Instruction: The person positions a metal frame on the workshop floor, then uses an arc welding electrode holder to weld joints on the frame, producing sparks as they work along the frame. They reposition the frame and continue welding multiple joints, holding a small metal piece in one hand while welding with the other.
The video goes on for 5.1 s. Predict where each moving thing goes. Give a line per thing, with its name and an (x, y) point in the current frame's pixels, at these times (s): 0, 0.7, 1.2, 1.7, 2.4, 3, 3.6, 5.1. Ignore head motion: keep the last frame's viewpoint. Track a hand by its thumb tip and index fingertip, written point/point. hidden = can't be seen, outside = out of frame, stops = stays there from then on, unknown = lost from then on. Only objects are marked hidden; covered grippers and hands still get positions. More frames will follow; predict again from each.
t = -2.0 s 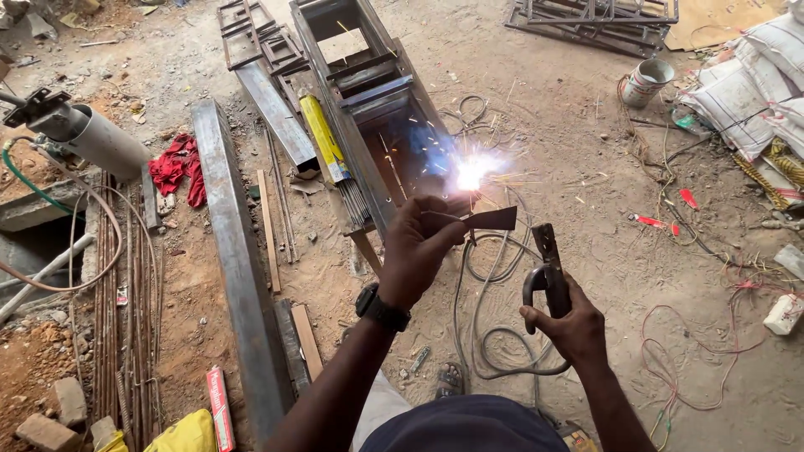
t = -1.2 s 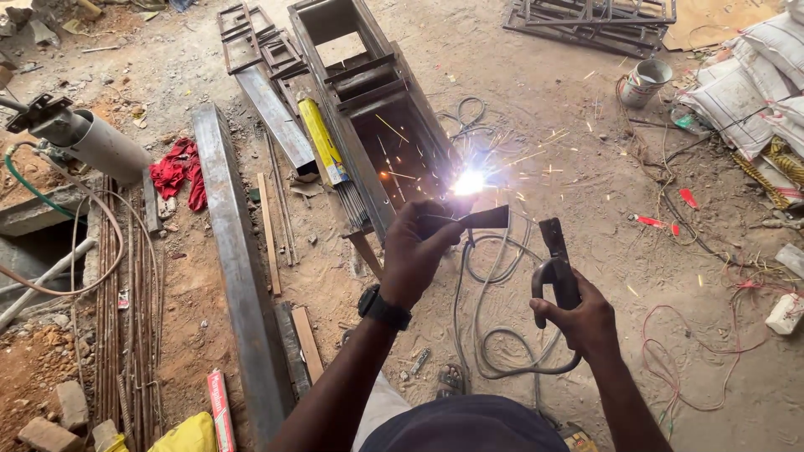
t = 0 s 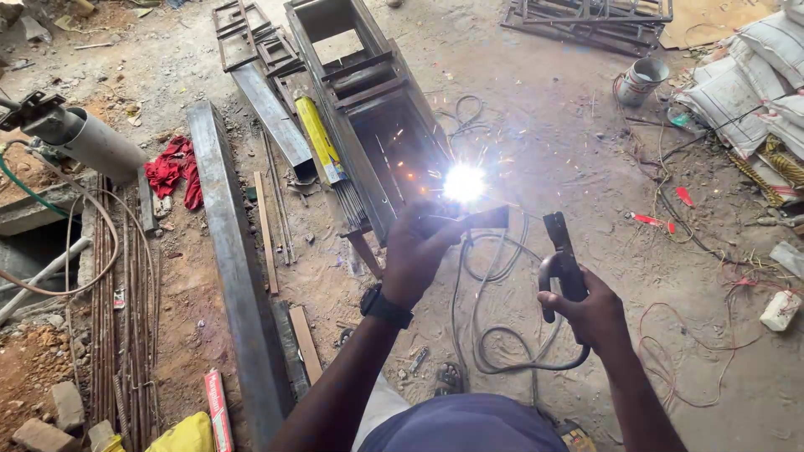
black welding electrode holder: (565, 262) (562, 261) (559, 264) (558, 262) (555, 261) (557, 275) (515, 311) (516, 306)
small dark flat shard: (482, 218) (483, 217) (484, 218) (485, 215) (487, 217) (456, 202) (440, 191) (493, 220)
left hand: (461, 226)/(449, 209) (462, 223)/(448, 209) (462, 223)/(449, 209) (462, 222)/(448, 207) (464, 223)/(448, 209) (441, 217)/(429, 206) (418, 209)/(406, 203) (469, 227)/(455, 211)
right hand: (541, 297)/(561, 269) (538, 298)/(559, 277) (533, 302)/(559, 267) (532, 300)/(562, 263) (528, 301)/(560, 260) (524, 313)/(559, 278) (513, 336)/(532, 319) (512, 327)/(532, 311)

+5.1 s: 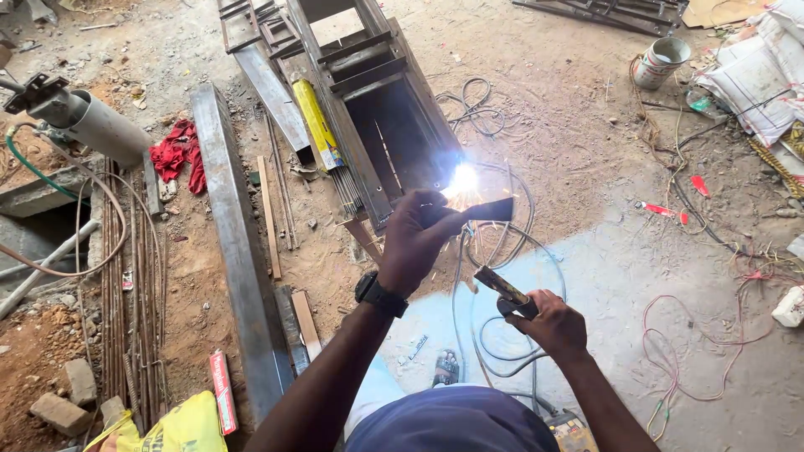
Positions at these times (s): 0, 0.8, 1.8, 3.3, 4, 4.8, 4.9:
small dark flat shard: (486, 211) (486, 212) (488, 215) (432, 177) (494, 219) stops
left hand: (461, 218)/(447, 201) (460, 220)/(447, 203) (463, 222)/(451, 207) (412, 195)/(399, 189) (467, 226)/(457, 205) stops

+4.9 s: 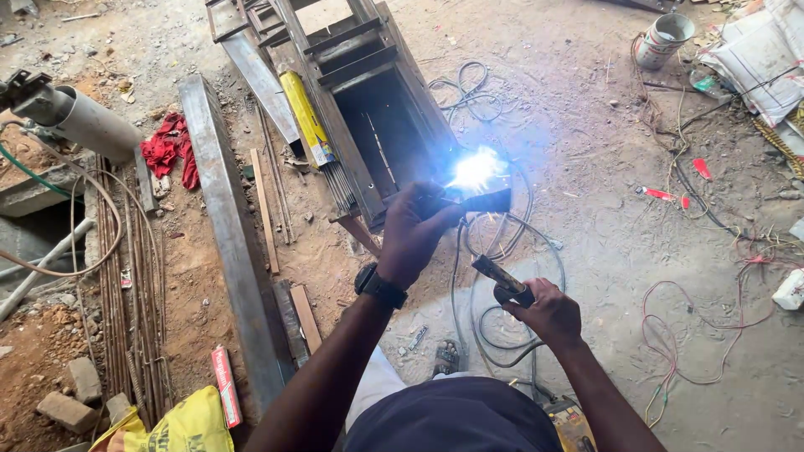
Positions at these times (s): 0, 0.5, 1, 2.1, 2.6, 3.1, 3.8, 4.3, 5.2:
black welding electrode holder: (509, 286) (511, 288) (509, 291) (510, 295) (510, 322) (532, 326) (447, 288) (445, 297) (447, 300)
small dark flat shard: (484, 202) (425, 164) (488, 211) (488, 210) (433, 201) (306, 243) (316, 253) (374, 287) (388, 286)
left hand: (457, 211)/(446, 192) (407, 185)/(395, 178) (460, 219)/(454, 199) (461, 217)/(451, 199) (413, 217)/(403, 206) (291, 263)/(286, 252) (295, 272)/(287, 264) (340, 298)/(325, 273) (359, 295)/(343, 271)
right hand: (504, 305)/(527, 291) (505, 310)/(527, 296) (503, 311)/(526, 300) (505, 314)/(528, 298) (511, 332)/(526, 318) (523, 344)/(536, 322) (417, 340)/(471, 288) stops

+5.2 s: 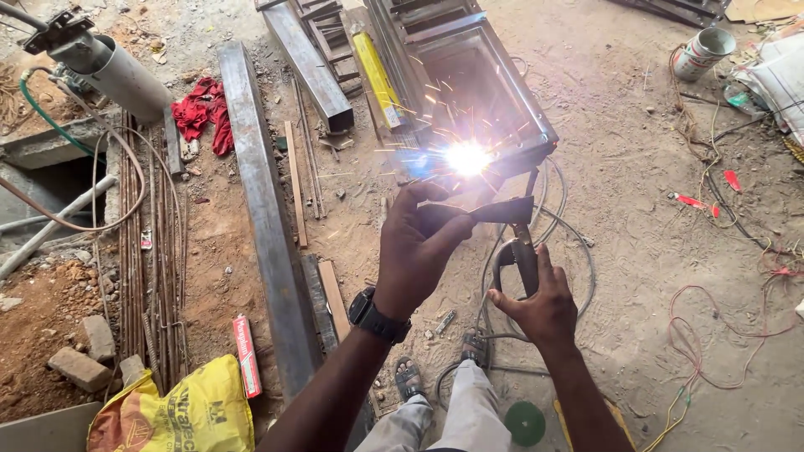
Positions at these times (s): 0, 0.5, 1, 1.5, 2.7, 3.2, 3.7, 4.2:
small dark flat shard: (501, 211) (502, 211) (503, 212) (501, 215) (461, 187) (494, 200) (506, 210) (505, 213)
left hand: (467, 221)/(447, 196) (468, 219)/(448, 196) (469, 220)/(449, 195) (468, 225)/(448, 200) (438, 204)/(422, 194) (459, 211)/(442, 196) (473, 219)/(456, 207) (471, 221)/(454, 202)

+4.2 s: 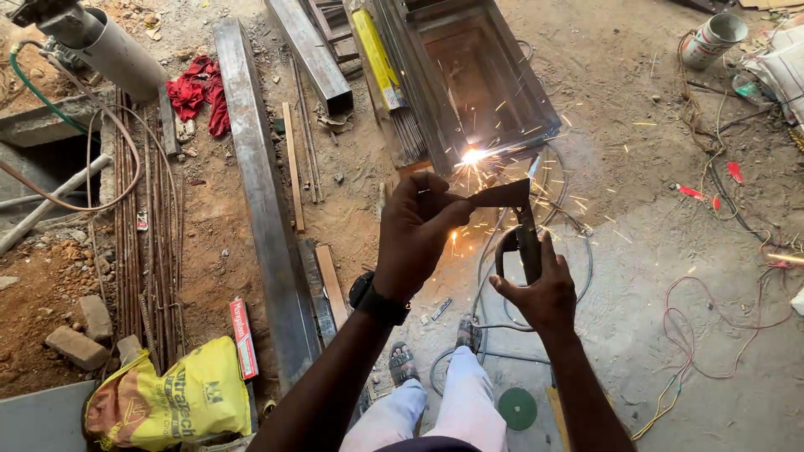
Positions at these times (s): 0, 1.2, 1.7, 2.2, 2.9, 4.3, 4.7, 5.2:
black welding electrode holder: (528, 242) (525, 248) (517, 272) (511, 265) (501, 269) stops
small dark flat shard: (499, 196) (503, 198) (425, 158) (430, 142) (510, 197) (507, 200) (508, 195) (461, 153)
left hand: (464, 206)/(446, 188) (471, 205)/(453, 189) (399, 184)/(383, 179) (405, 169)/(386, 162) (478, 202)/(462, 182) (474, 205)/(458, 184) (475, 200)/(459, 181) (433, 172)/(416, 163)
right hand: (492, 282)/(550, 232) (488, 284)/(547, 238) (499, 289)/(504, 277) (487, 287)/(500, 267) (477, 289)/(493, 273) stops

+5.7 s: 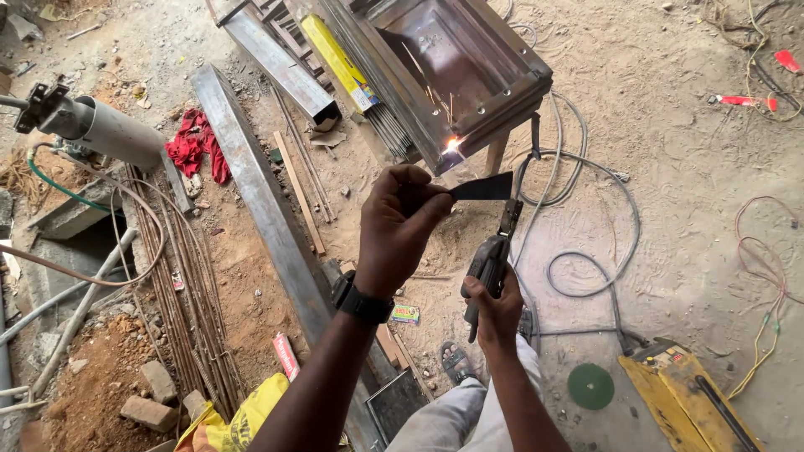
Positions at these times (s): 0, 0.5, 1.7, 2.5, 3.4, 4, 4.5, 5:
small dark flat shard: (481, 190) (478, 186) (464, 177) (468, 186) (416, 147) (482, 185) stops
left hand: (444, 198)/(428, 182) (442, 196)/(426, 177) (427, 192)/(413, 181) (436, 198)/(420, 187) (391, 178)/(376, 171) (448, 197)/(429, 192) (449, 197)/(432, 184) (445, 195)/(428, 183)

